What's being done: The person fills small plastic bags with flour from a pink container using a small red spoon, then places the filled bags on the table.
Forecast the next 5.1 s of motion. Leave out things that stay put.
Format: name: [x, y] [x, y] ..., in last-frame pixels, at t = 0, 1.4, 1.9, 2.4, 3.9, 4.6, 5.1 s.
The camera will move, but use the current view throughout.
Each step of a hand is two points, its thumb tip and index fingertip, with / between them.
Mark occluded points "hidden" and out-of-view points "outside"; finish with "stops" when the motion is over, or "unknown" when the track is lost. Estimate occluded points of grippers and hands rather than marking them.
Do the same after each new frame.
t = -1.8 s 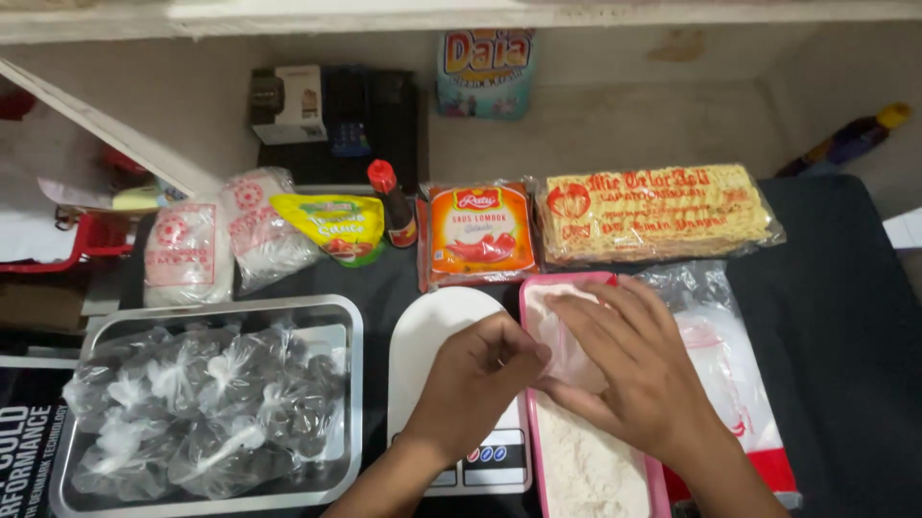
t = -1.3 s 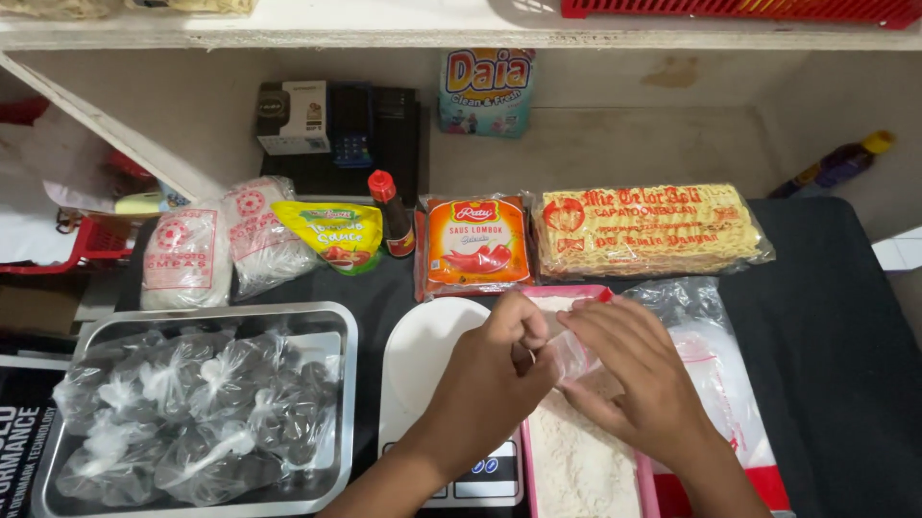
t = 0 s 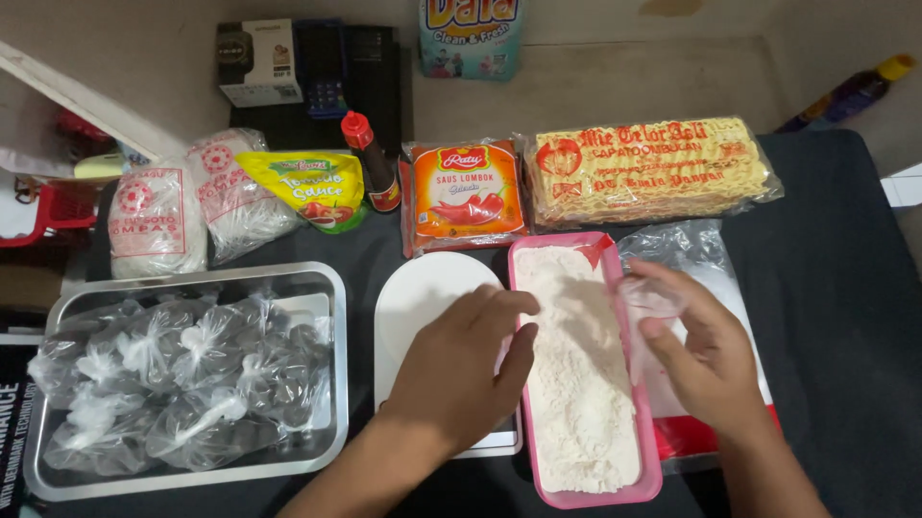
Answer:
small clear zip bag: [644, 314] [603, 333] [525, 344] [530, 336] [545, 347] [585, 341] [563, 340]
pink container of flour: [581, 368] [547, 380] stops
white digital kitchen scale: [444, 353] [413, 360] stops
left hand: [532, 338]/[539, 312] [495, 376]/[471, 304] [513, 358]/[510, 314] [499, 350]/[514, 339] [532, 366]/[546, 351] [581, 383]/[577, 346] [525, 361]/[512, 358]
right hand: [642, 324]/[632, 268] [616, 334]/[604, 282] [531, 383]/[542, 289] [523, 367]/[528, 297] [541, 375]/[532, 311] [588, 355]/[573, 305] [552, 366]/[562, 299]

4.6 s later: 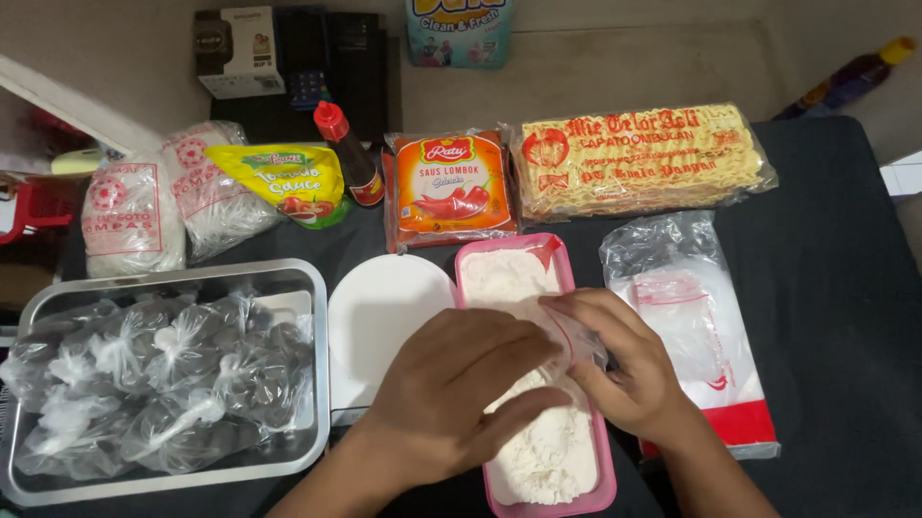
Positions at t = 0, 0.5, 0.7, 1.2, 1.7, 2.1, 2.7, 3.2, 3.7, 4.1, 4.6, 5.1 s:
small clear zip bag: [565, 342] [545, 341] [543, 335] [537, 345] [539, 345] [554, 347] [637, 317] [592, 330] [599, 314] [610, 314] [600, 323] [613, 315]
small red spoon: [543, 253] [543, 253] [543, 253] [543, 253] [543, 253] [543, 253] [528, 276] [516, 294] [499, 394] [523, 388] [523, 335] [558, 340]
left hand: [556, 389]/[552, 350] [503, 364]/[487, 362] [484, 355]/[474, 350] [499, 364]/[496, 365] [500, 363]/[506, 347] [494, 359]/[520, 337] [540, 239]/[545, 253] [506, 311]/[504, 307] [480, 414]/[483, 408] [509, 382]/[515, 382] [512, 333]/[524, 327] [549, 323]/[552, 323]
right hand: [571, 355]/[556, 304] [535, 366]/[545, 297] [536, 373]/[560, 280] [511, 361]/[538, 302] [509, 380]/[540, 304] [540, 381]/[552, 313] [631, 354]/[636, 263] [570, 373]/[582, 280] [584, 344]/[587, 271] [617, 357]/[595, 271] [602, 371]/[583, 275] [632, 362]/[595, 268]

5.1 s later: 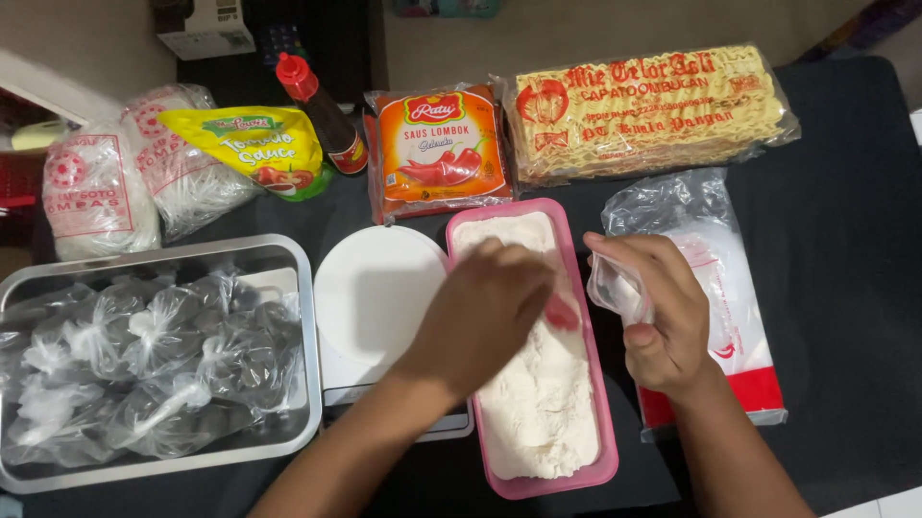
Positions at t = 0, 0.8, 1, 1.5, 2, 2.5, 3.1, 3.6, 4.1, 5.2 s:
small clear zip bag: [618, 288] [614, 289] [611, 291] [622, 286] [618, 287] [616, 289] [615, 291] [612, 289] [610, 293] [574, 302]
small red spoon: [559, 312] [488, 286] [507, 248] [502, 357] [548, 339] [569, 381] [512, 411] [496, 394] [496, 385] [497, 299]
left hand: [549, 296]/[552, 295] [480, 329]/[487, 299] [484, 280]/[496, 268] [492, 386]/[496, 386] [531, 386]/[540, 373] [540, 425]/[550, 418] [489, 432]/[514, 419] [480, 399]/[484, 394] [481, 357]/[484, 373] [480, 300]/[491, 296]
right hand: [639, 340]/[599, 236] [637, 340]/[596, 243] [631, 344]/[593, 243] [641, 336]/[604, 239] [635, 338]/[600, 241] [633, 339]/[599, 242] [629, 340]/[599, 241] [627, 341]/[596, 241] [625, 344]/[593, 246] [553, 356]/[564, 267]

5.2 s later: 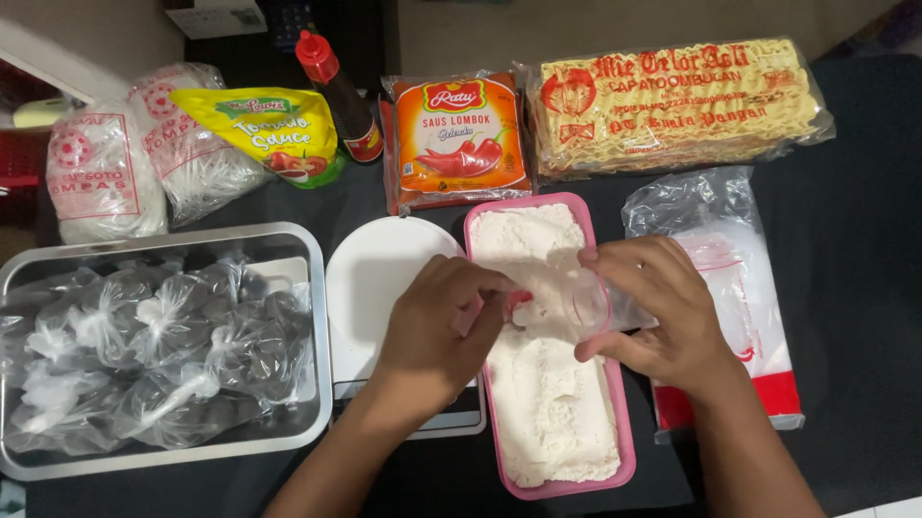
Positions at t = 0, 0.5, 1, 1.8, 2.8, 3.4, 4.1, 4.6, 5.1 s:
small clear zip bag: [598, 302] [588, 306] [585, 324] [612, 294] [587, 314] [582, 320] [602, 345] [600, 313] [626, 314]
small red spoon: [519, 298] [504, 296] [557, 311] [505, 278] [509, 299] [540, 307] [604, 340] [537, 331] [504, 325]
left hand: [501, 298]/[512, 294] [460, 288]/[474, 285] [527, 320]/[561, 289] [461, 293]/[473, 262] [475, 293]/[482, 289] [505, 307]/[507, 304] [593, 357]/[608, 344] [506, 365]/[506, 365] [505, 334]/[512, 322]
right hand: [574, 358]/[589, 266] [555, 353]/[569, 266] [552, 361]/[563, 278] [576, 337]/[610, 239] [570, 353]/[596, 272] [555, 367]/[575, 271] [566, 375]/[568, 307] [589, 357]/[592, 271] [665, 351]/[612, 257]

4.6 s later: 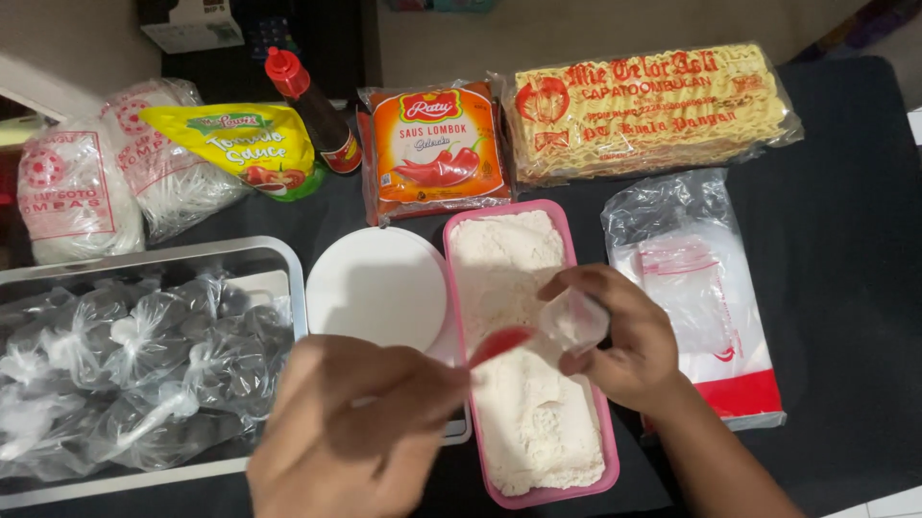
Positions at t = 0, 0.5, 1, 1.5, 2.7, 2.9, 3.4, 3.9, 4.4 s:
small clear zip bag: [573, 321] [596, 321] [562, 326] [540, 339] [568, 333] [605, 313] [638, 307] [596, 314] [543, 338]
small red spoon: [498, 345] [475, 337] [462, 332] [489, 329] [549, 357] [496, 341] [473, 334] [458, 329] [492, 330]
left hand: [467, 380]/[468, 381] [482, 344]/[488, 332] [428, 325]/[431, 317] [455, 324]/[454, 323] [513, 395]/[532, 386] [453, 371]/[462, 373] [485, 343]/[491, 326] [420, 326]/[425, 316] [446, 322]/[446, 310]
right hand: [564, 365]/[566, 278] [632, 359]/[583, 265] [565, 378]/[550, 280] [522, 391]/[529, 291] [560, 371]/[555, 290] [619, 356]/[598, 269] [695, 331]/[619, 243] [610, 367]/[580, 266] [541, 392]/[543, 289]

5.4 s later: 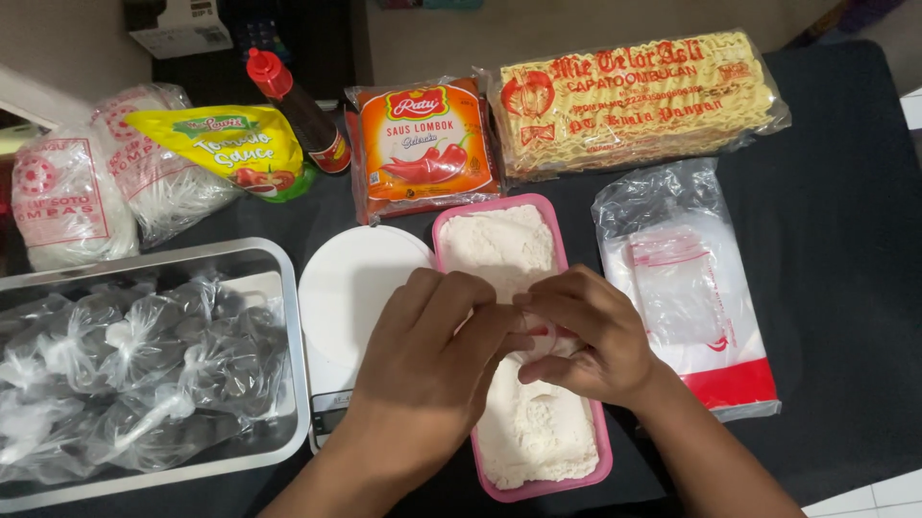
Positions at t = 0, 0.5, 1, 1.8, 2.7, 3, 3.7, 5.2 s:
small clear zip bag: [550, 338] [552, 343] [556, 350] [570, 335] [566, 347] [570, 339] [611, 312] [547, 316]
small red spoon: [536, 331] [545, 333] [554, 334] hidden hidden [544, 332] [467, 290] [528, 310]
left hand: [523, 325]/[518, 322] [525, 357]/[545, 329] [521, 356]/[537, 341] [539, 361]/[545, 343] [530, 357]/[538, 360] [534, 371]/[534, 371] [449, 307]/[446, 310] [517, 330]/[522, 327]
right hand: [524, 383]/[522, 301] [523, 390]/[533, 278] [521, 387]/[531, 287] [543, 343]/[541, 294] [531, 361]/[528, 297] [540, 346]/[528, 302] [612, 368]/[601, 264] [527, 354]/[546, 272]

